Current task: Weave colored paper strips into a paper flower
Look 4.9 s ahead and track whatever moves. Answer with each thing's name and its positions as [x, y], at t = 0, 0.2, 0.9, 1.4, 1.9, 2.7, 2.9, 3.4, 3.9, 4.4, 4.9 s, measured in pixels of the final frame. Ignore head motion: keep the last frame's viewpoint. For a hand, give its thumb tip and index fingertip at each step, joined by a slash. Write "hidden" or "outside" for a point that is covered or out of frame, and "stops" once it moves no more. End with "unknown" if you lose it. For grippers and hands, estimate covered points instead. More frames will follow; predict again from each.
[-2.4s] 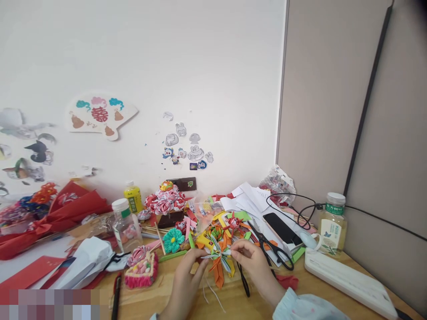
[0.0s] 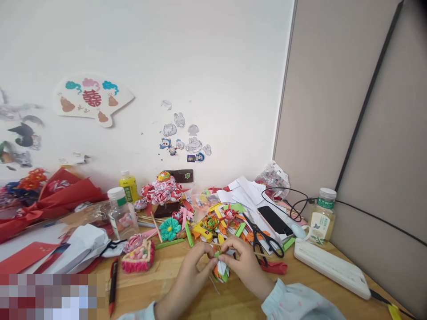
woven multicolored paper flower: [221, 269] [220, 279] [217, 284] [217, 297] [214, 287] [211, 280] [213, 279] [212, 279] [205, 249] [215, 245] [217, 249]
left hand: [217, 258]/[215, 261] [221, 261]/[214, 267] [216, 270]/[213, 274] [212, 281]/[211, 283] [216, 267]/[212, 269] [217, 260]/[210, 265] [216, 257]/[210, 264] [218, 262]/[211, 264] [201, 239]/[200, 245] [210, 250]/[206, 257] [203, 252]/[211, 247]
right hand: [220, 257]/[223, 255] [216, 263]/[221, 258] [220, 271]/[220, 269] [220, 279]/[218, 282] [216, 269]/[214, 270] [221, 267]/[205, 267] [225, 268]/[208, 269] [223, 272]/[207, 271] [223, 253]/[217, 253] [226, 237]/[227, 241] [227, 242]/[225, 239]

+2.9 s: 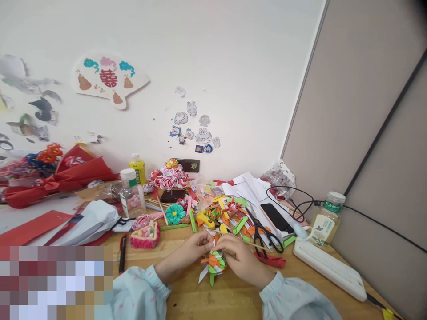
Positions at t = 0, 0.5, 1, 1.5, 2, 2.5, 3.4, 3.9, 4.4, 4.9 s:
woven multicolored paper flower: [215, 262] [214, 262] [209, 235] [218, 232] [220, 237] [223, 240] [224, 241] [220, 246] [218, 269] [218, 271]
left hand: [219, 243]/[212, 249] [222, 248]/[214, 249] [206, 226]/[203, 230] [213, 236]/[209, 242] [206, 238]/[214, 234] [216, 249]/[224, 236] [214, 256]/[225, 238] [215, 251]/[221, 246] [223, 247]/[214, 257] [219, 251]/[216, 256]
right hand: [226, 254]/[211, 253] [225, 258]/[210, 255] [225, 241]/[220, 240] [230, 226]/[230, 230] [230, 231]/[228, 228] [230, 239]/[222, 235] [230, 239]/[223, 237] [224, 246]/[219, 245] [219, 256]/[220, 255] [219, 256]/[221, 253]

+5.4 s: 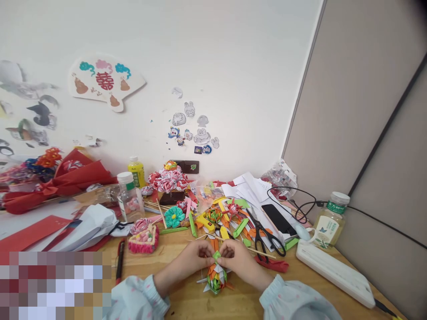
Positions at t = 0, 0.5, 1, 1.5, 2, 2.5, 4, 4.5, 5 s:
woven multicolored paper flower: [216, 277] [213, 280] [212, 284] [213, 282] [212, 277] [210, 276] [219, 240] [211, 241] [206, 239]
left hand: [218, 261]/[215, 260] [215, 265]/[213, 265] [206, 269]/[213, 270] [211, 264]/[212, 266] [216, 257]/[211, 260] [217, 256]/[210, 258] [215, 244]/[216, 228] [215, 247]/[213, 228] [209, 241]/[205, 227]
right hand: [219, 262]/[220, 257] [217, 266]/[218, 261] [217, 269]/[216, 268] [219, 267]/[212, 264] [217, 262]/[208, 265] [219, 266]/[211, 269] [225, 240]/[224, 233] [219, 248]/[216, 233] [222, 249]/[217, 232]

